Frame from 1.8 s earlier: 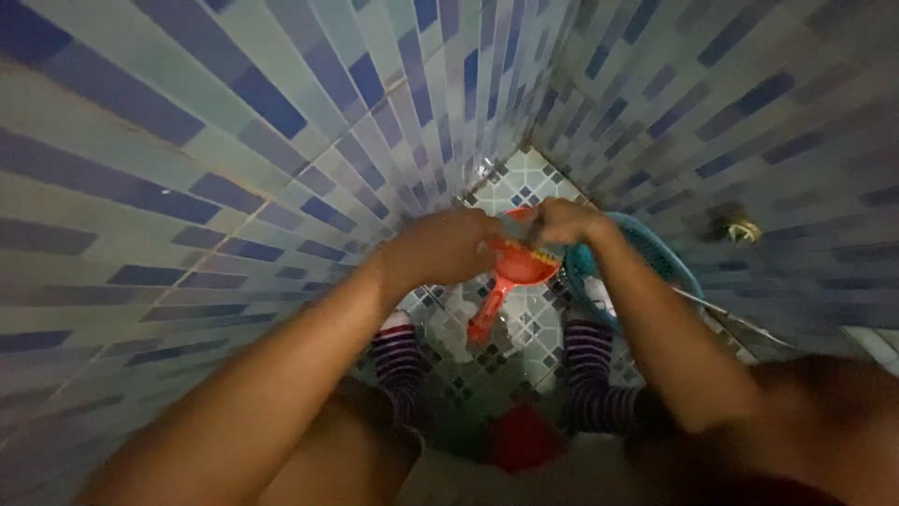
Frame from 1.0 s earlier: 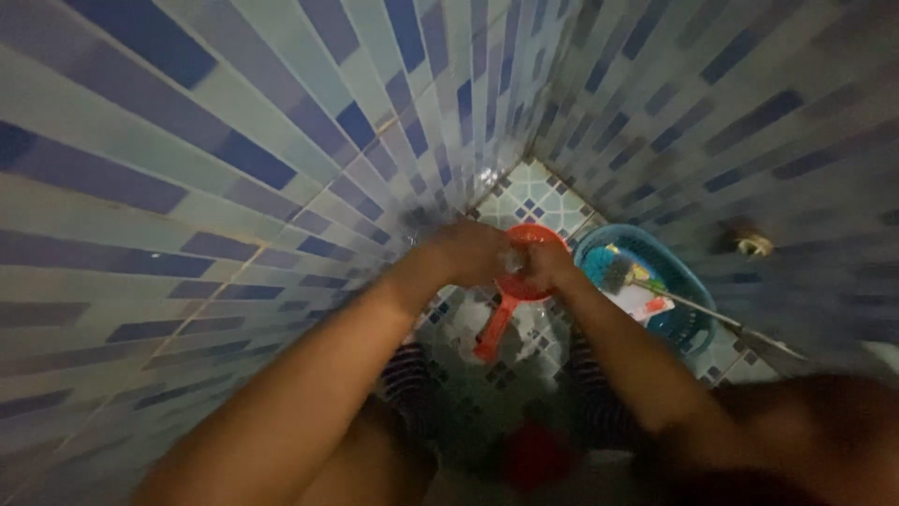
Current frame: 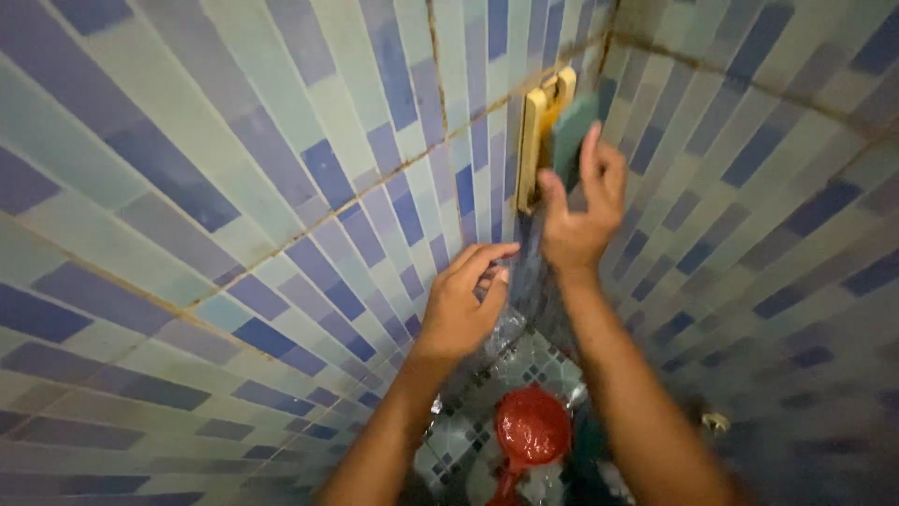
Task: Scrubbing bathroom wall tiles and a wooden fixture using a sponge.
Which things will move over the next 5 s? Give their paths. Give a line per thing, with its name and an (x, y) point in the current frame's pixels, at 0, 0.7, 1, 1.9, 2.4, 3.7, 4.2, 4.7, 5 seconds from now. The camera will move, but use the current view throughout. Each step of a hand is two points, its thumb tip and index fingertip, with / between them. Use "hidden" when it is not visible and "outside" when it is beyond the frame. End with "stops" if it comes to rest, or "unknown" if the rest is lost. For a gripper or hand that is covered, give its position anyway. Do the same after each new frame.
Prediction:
teal scrub brush with yellow bristles: (569, 138) (558, 152) (558, 135) (537, 169) (537, 171) (564, 153) (563, 152) (559, 171) (559, 155)
left hand: (502, 273)/(518, 249) (502, 287)/(519, 257) (493, 282)/(509, 254) (486, 282)/(502, 254) (485, 285)/(501, 258) (492, 289)/(512, 265) stops
right hand: (544, 171)/(594, 135) (536, 188)/(580, 146) (529, 168)/(581, 122) (516, 190)/(559, 160) (514, 195)/(556, 161) (550, 185)/(584, 148) (541, 185)/(581, 149) (539, 198)/(580, 165) (538, 186)/(579, 151)

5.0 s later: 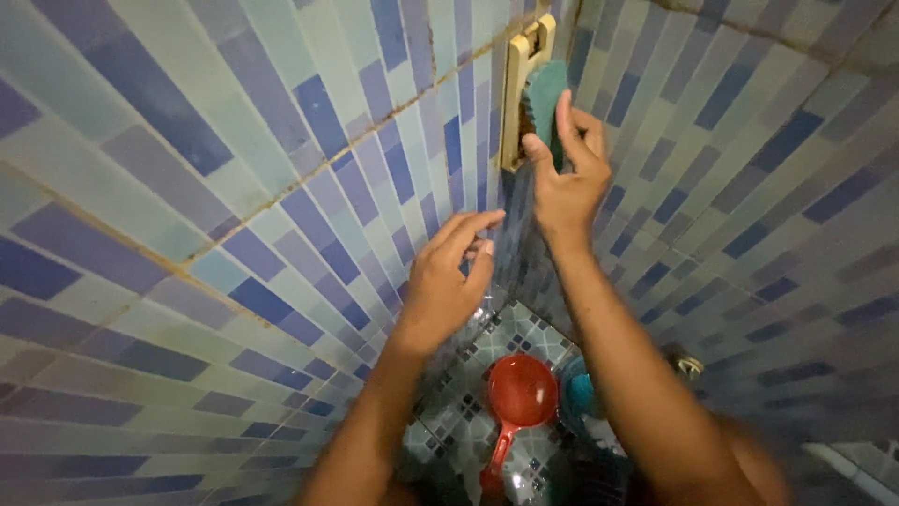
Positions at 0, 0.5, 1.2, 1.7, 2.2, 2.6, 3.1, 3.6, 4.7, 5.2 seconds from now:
teal scrub brush with yellow bristles: (545, 105) (562, 50) (543, 151) (560, 158) (552, 159) (564, 156) (547, 170) (547, 152) stops
right hand: (524, 139)/(565, 99) (532, 99)/(583, 55) (530, 179)/(560, 137) (540, 190)/(572, 153) (534, 188)/(561, 152) (550, 180)/(578, 148) (536, 191)/(565, 157) (529, 184)/(560, 147) stops

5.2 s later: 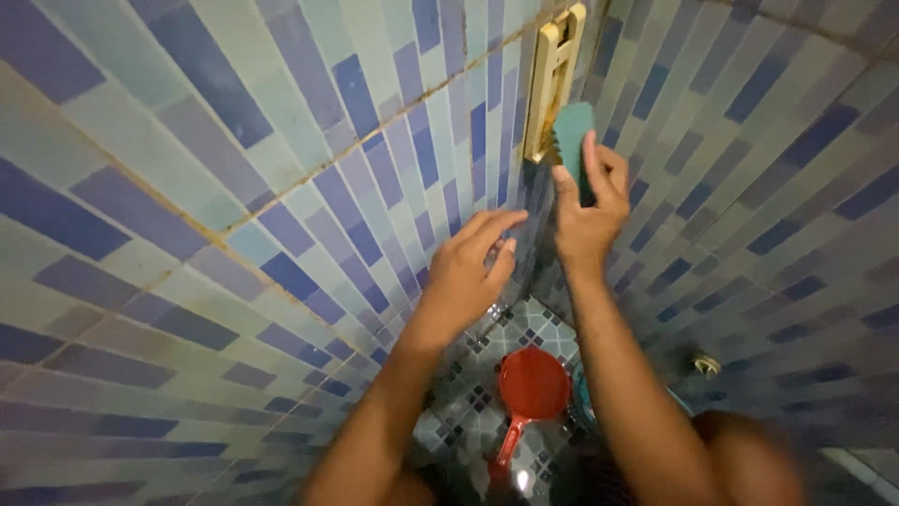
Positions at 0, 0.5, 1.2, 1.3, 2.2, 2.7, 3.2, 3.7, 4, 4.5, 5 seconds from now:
teal scrub brush with yellow bristles: (573, 142) (544, 149) (562, 119) (562, 128) (546, 173) (549, 176) (554, 174) (557, 168) (545, 171) (551, 166) (567, 150)
left hand: (510, 244)/(527, 217) (520, 231)/(528, 178) (519, 231)/(527, 181) (519, 232)/(528, 181) (502, 231)/(511, 184) (501, 230)/(511, 184) (500, 231)/(510, 186) (502, 232)/(511, 185) (502, 233)/(514, 187) (508, 232)/(520, 186) (511, 232)/(523, 187)
right hand: (550, 173)/(584, 140) (528, 175)/(559, 142) (545, 151)/(584, 118) (539, 159)/(577, 128) (530, 188)/(555, 161) (534, 196)/(557, 168) (537, 195)/(564, 167) (539, 189)/(565, 158) (532, 189)/(554, 159) (535, 184)/(562, 152) (554, 172)/(578, 139)

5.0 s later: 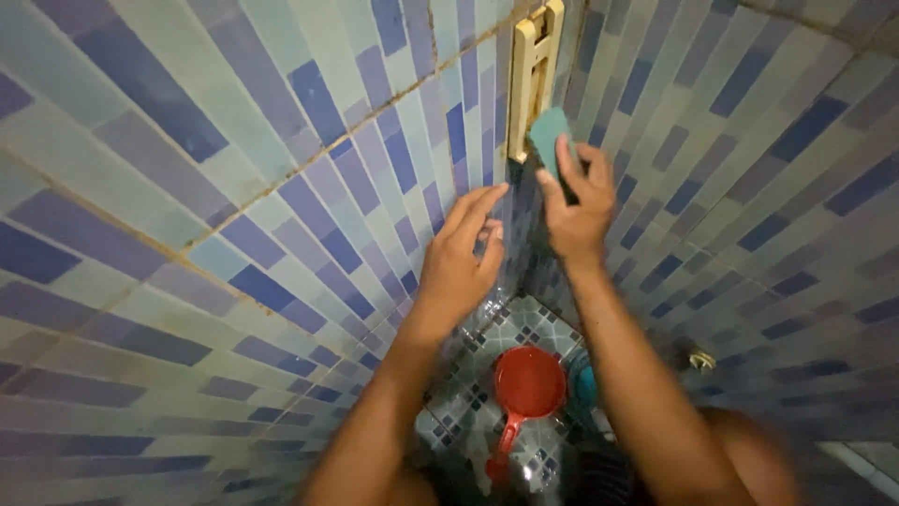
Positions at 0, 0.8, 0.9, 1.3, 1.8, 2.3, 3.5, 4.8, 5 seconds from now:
teal scrub brush with yellow bristles: (552, 146) (550, 127) (552, 132) (551, 142) (561, 147) (578, 154) (556, 273) (547, 242) (568, 76)
left hand: (496, 232)/(507, 186) (500, 232)/(511, 188) (497, 230)/(507, 185) (500, 230)/(511, 187) (498, 233)/(508, 189) (487, 235)/(499, 190) (518, 311)/(518, 298) (505, 310)/(502, 305) (510, 307)/(513, 285)
right hand: (540, 169)/(563, 135) (532, 156)/(561, 121) (537, 163)/(565, 125) (538, 168)/(563, 132) (545, 175)/(575, 141) (560, 176)/(586, 144) (556, 282)/(568, 256) (534, 266)/(559, 227) (550, 117)/(607, 64)

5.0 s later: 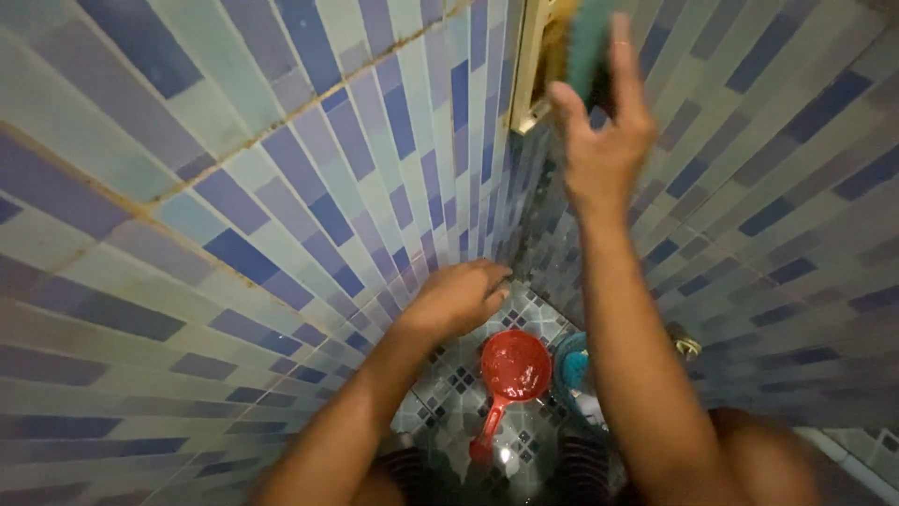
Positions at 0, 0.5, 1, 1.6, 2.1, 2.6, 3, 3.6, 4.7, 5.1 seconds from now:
teal scrub brush with yellow bristles: (583, 49) (566, 91) (549, 242) (510, 365) (505, 351) (427, 199) (396, 277) (388, 234) (387, 302) (384, 299)
left hand: (506, 291)/(509, 270) (503, 249)/(515, 218) (492, 284)/(496, 274) (482, 358)/(480, 356) (451, 365)/(451, 346) (400, 365)/(394, 366) (404, 359)/(399, 380) (388, 376)/(379, 373) (339, 398)/(350, 390) (339, 401)/(351, 388)
right hand: (560, 93)/(625, 38) (540, 126)/(586, 76) (537, 250)/(562, 227) (496, 362)/(508, 356) (494, 359)/(507, 350) (425, 222)/(444, 170) (406, 290)/(390, 292) (397, 249)/(394, 214) (408, 302)/(397, 304) (396, 302)/(394, 303)

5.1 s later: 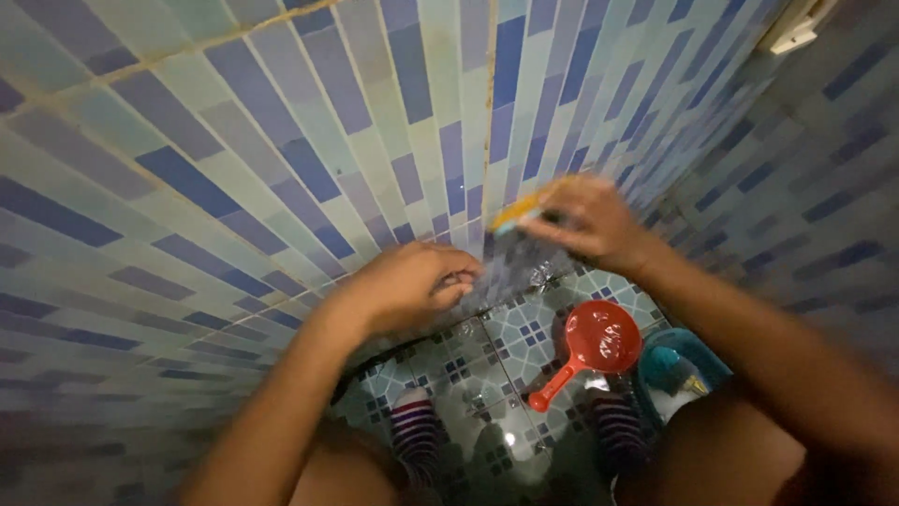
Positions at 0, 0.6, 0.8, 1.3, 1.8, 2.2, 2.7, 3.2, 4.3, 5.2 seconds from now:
teal scrub brush with yellow bristles: (527, 212) (519, 203) (535, 194) (506, 208) (492, 205) (530, 160) (581, 126) (507, 240) (506, 192) (484, 210)
left hand: (469, 286)/(476, 282) (478, 276)/(484, 270) (480, 282)/(488, 278) (488, 272)/(492, 269) (473, 293)/(477, 291) (455, 289)/(464, 286) (444, 295)/(450, 291) (464, 286)/(471, 280) (454, 293)/(461, 283) (453, 300)/(463, 282)
right hand: (538, 219)/(534, 220) (552, 198)/(540, 185) (551, 196)/(544, 188) (534, 207)/(520, 204) (510, 205)/(501, 203) (542, 180)/(548, 154) (584, 150)/(592, 131) (531, 246)/(507, 244) (529, 191)/(522, 181) (500, 215)/(495, 222)

